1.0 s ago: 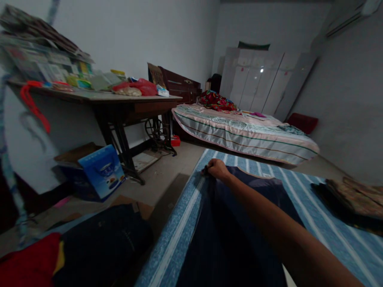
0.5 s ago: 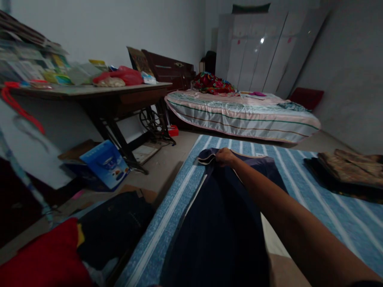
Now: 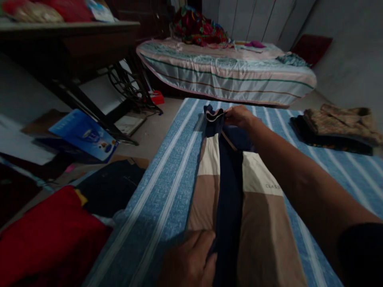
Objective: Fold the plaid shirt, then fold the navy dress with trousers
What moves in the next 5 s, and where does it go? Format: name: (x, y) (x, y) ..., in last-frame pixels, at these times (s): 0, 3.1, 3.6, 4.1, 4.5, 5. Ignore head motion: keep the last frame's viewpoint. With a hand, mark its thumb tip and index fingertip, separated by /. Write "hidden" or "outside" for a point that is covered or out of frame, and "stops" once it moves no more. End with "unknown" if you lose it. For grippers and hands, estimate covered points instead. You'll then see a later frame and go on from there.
left hand: (210, 257)/(221, 240) outside (204, 196)/(210, 183) (215, 191)/(216, 172) (217, 164)/(215, 150) (220, 166)/(215, 151)
right hand: (226, 118)/(224, 114) (247, 139)/(244, 133) (257, 135)/(254, 131) (241, 134)/(246, 127) (243, 135)/(242, 133) (248, 133)/(243, 129)

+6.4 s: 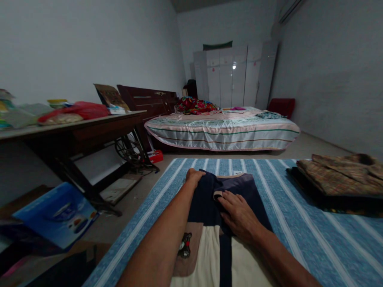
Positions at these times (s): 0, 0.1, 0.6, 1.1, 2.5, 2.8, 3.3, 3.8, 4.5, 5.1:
navy, cream and tan shirt: (225, 246) (224, 245) (224, 246) (226, 253) (225, 250) (225, 252) (225, 253) (226, 255) (225, 256) (226, 260)
left hand: (205, 174)/(202, 173) (206, 174)/(203, 171) (206, 169)/(203, 167) (203, 172)/(202, 169) (210, 182)/(208, 176) (210, 182)/(208, 177) (210, 183)/(208, 177) (210, 183)/(208, 178) (211, 183)/(208, 179) (208, 180)/(207, 178)
right hand: (226, 213)/(216, 199) (225, 214)/(216, 201) (224, 216)/(214, 204) (231, 201)/(225, 190) (229, 205)/(219, 200) (229, 206)/(221, 200) (234, 201)/(228, 192) stops

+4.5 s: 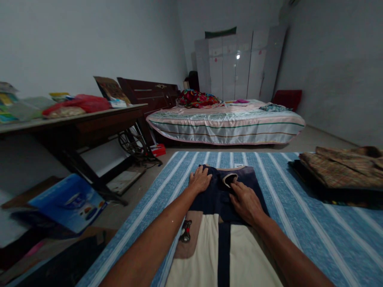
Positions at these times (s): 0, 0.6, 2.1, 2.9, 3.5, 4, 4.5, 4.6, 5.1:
navy, cream and tan shirt: (224, 243) (225, 246) outside outside outside outside outside outside outside
left hand: (211, 175)/(209, 172) (208, 172)/(207, 171) outside outside outside outside outside outside outside
right hand: (233, 195)/(228, 186) (234, 195)/(231, 184) (237, 197)/(238, 187) unknown

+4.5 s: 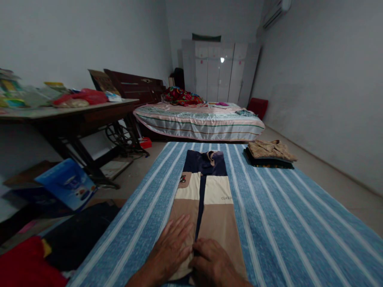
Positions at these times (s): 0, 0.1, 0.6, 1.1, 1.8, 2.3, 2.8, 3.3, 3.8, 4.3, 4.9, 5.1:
left hand: (188, 248)/(194, 225) (188, 248)/(194, 225) (187, 247)/(194, 226) (188, 250)/(195, 227) (189, 253)/(195, 232) (187, 269)/(189, 243) (186, 272)/(190, 245) (183, 278)/(196, 255) (186, 278)/(196, 258) (184, 275)/(195, 255) stops
right hand: (192, 270)/(191, 268) (193, 268)/(191, 267) (194, 270)/(191, 269) (197, 272)/(192, 272) (197, 280)/(191, 277) (198, 286)/(191, 282) (199, 286)/(193, 282) (195, 269)/(187, 263) (200, 247)/(194, 246) stops

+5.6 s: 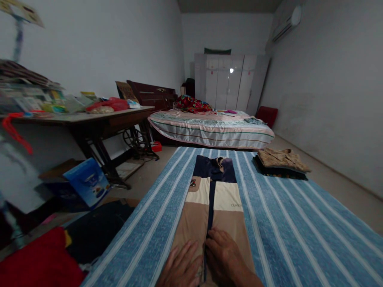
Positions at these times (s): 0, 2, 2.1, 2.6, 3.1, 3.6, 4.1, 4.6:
navy, cream and tan shirt: (212, 207) (210, 186) (211, 185) (210, 189) stops
right hand: (210, 250)/(203, 247) (219, 168)/(216, 166) (218, 167)/(216, 164) (214, 168)/(212, 166) (209, 175)/(207, 174) (216, 168)/(215, 164) (212, 171)/(210, 171) (217, 167)/(215, 163)

